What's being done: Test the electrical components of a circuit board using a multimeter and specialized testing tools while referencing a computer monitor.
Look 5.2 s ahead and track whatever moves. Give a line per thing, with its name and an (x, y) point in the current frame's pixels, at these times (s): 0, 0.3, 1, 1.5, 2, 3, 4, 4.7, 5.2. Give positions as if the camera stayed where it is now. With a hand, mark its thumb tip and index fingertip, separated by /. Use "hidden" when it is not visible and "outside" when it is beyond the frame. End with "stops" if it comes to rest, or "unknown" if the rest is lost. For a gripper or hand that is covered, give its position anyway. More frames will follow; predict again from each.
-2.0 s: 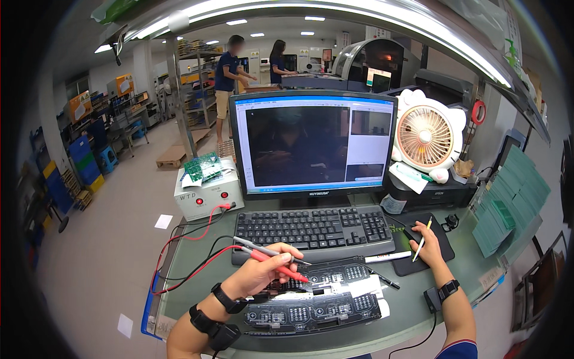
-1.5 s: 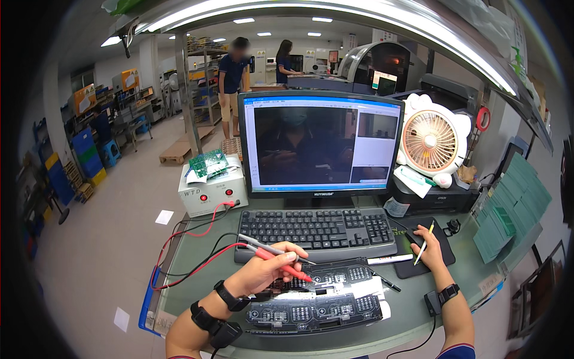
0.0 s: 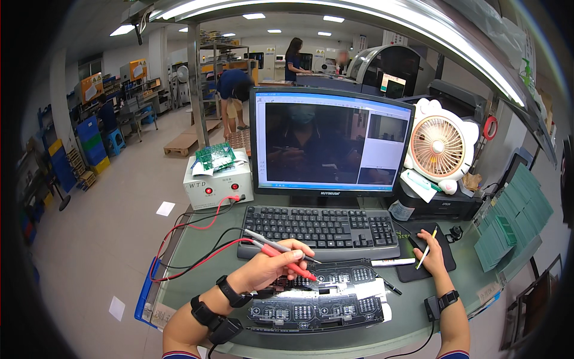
white and yellow pen-shaped knife: (426, 249) (426, 249) (426, 251) (426, 250) (429, 246) (394, 240) (398, 225) (426, 246) (427, 249)
left hand: (300, 251)/(311, 254) (300, 252)/(310, 254) (291, 240)/(310, 253) (289, 241)/(308, 256) (293, 249)/(304, 257) (293, 250)/(304, 258) (291, 251)/(302, 259) (295, 248)/(306, 259) (296, 249)/(307, 260)
right hand: (417, 253)/(421, 236) (417, 254)/(421, 236) (419, 253)/(422, 241) (418, 252)/(421, 240) (417, 244)/(424, 230) (385, 234)/(386, 232) (390, 217)/(389, 217) (414, 248)/(420, 237) (416, 252)/(421, 239)

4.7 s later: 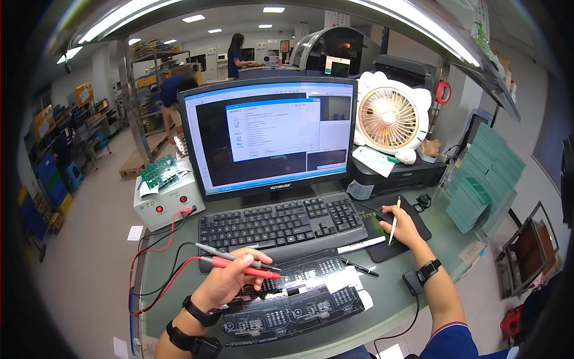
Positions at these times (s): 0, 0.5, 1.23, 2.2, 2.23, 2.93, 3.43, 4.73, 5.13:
white and yellow pen-shaped knife: (395, 221) (397, 224) (396, 223) (397, 225) (397, 225) (396, 223) (404, 219) (408, 160) (410, 160)
left hand: (251, 254)/(267, 262) (252, 255)/(268, 263) (251, 256)/(267, 262) (251, 258)/(267, 265) (251, 258)/(267, 265) (251, 256)/(266, 262) (251, 255)/(266, 260) (240, 252)/(255, 259) (240, 253)/(255, 259)
right hand: (383, 225)/(386, 212) (386, 228)/(388, 214) (386, 228)/(387, 214) (387, 229)/(389, 214) (387, 229)/(388, 214) (386, 227)/(388, 213) (394, 217)/(398, 204) (397, 158)/(411, 153) (395, 158)/(409, 152)

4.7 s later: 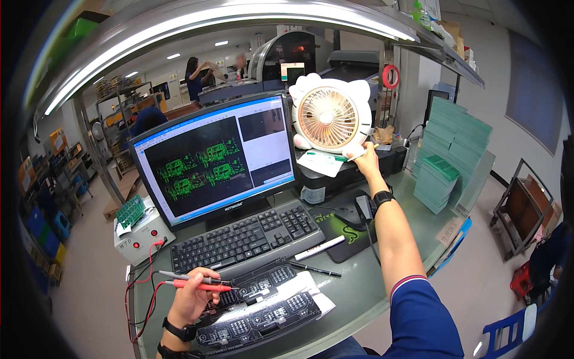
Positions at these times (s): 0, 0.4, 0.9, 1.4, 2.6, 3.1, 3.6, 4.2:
white and yellow pen-shaped knife: (361, 153) (362, 153) (361, 153) (381, 158) (322, 221) (312, 210) (320, 246) (321, 227)
left hand: (199, 273)/(215, 277) (199, 274)/(215, 277) (200, 275)/(216, 279) (205, 273)/(221, 276) (203, 279)/(221, 284) (205, 279)/(222, 284) (204, 277)/(222, 282) (212, 278)/(231, 282)
right hand: (348, 154)/(362, 145) (346, 154)/(360, 145) (345, 155)/(358, 146) (376, 145)/(375, 144) (306, 207)/(307, 209) (300, 202)/(302, 201) (300, 233)/(299, 232) (306, 216)/(307, 211)

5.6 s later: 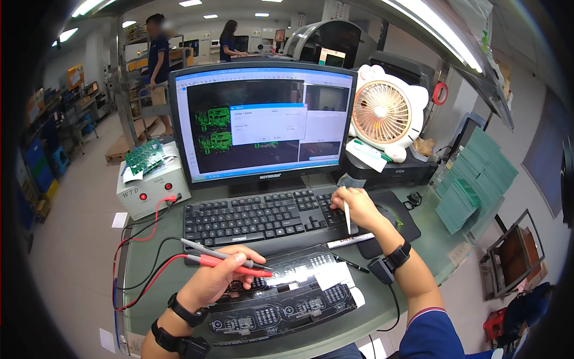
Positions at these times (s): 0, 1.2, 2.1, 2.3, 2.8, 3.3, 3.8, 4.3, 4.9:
red and gray test probes: (228, 259) (219, 261) (228, 248) (225, 251) (227, 260) (203, 256) (218, 261) stops
white and yellow pen-shaped knife: (347, 215) (335, 243) stops
metal desk drawer: hidden (450, 273) (442, 277) (445, 278) (446, 284) stops
left hand: (243, 254)/(261, 260) (223, 247)/(232, 256) (213, 241)/(229, 242) (210, 244)/(225, 243) (216, 246)/(232, 247) (200, 244)/(210, 248) (221, 249)/(233, 254) (228, 250)/(240, 254) (228, 250)/(241, 256)
right hand: (336, 199)/(339, 200) (444, 247)/(447, 240) (452, 282)/(453, 280) (458, 278)/(463, 270) (439, 265)/(439, 255) (433, 278)/(432, 270) (434, 273)/(433, 265) stops

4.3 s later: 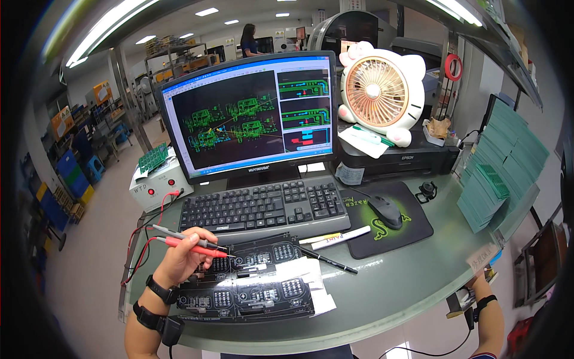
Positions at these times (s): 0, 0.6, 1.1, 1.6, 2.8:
metal desk drawer: (466, 294) (466, 294) (466, 294) (466, 294) (464, 283)
left hand: (196, 234)/(212, 240) (196, 234)/(212, 242) (197, 234)/(213, 241) (199, 240)/(216, 243) (188, 229)/(200, 234)
right hand: (459, 276)/(459, 266) (460, 276)/(461, 268) (459, 276)/(460, 267) (465, 280)/(467, 264) (476, 277)/(471, 275)

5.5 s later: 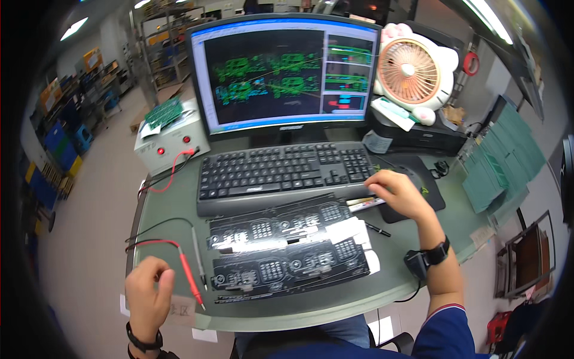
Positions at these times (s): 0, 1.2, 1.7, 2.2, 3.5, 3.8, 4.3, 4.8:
red and gray test probes: (193, 267) (177, 173) (221, 187) (226, 188) (231, 202) (232, 214) (219, 259) (230, 283)
white and yellow pen-shaped knife: (361, 201) (397, 192) (348, 193) (367, 182) (361, 190) (360, 188) (373, 255) (354, 257)
left hand: (171, 271)/(166, 276) (176, 161)/(201, 173) (231, 183)/(249, 192) (239, 181)/(267, 198) (249, 197)/(263, 211) (248, 208)/(265, 221) (246, 268)/(276, 276) (257, 281)/(286, 290)
right hand: (373, 188)/(371, 184) (367, 176)/(361, 173) (328, 205)/(323, 185) (336, 176)/(337, 171) (337, 187)/(337, 180) (337, 186)/(337, 180) (343, 264)/(329, 252) (328, 264)/(322, 248)

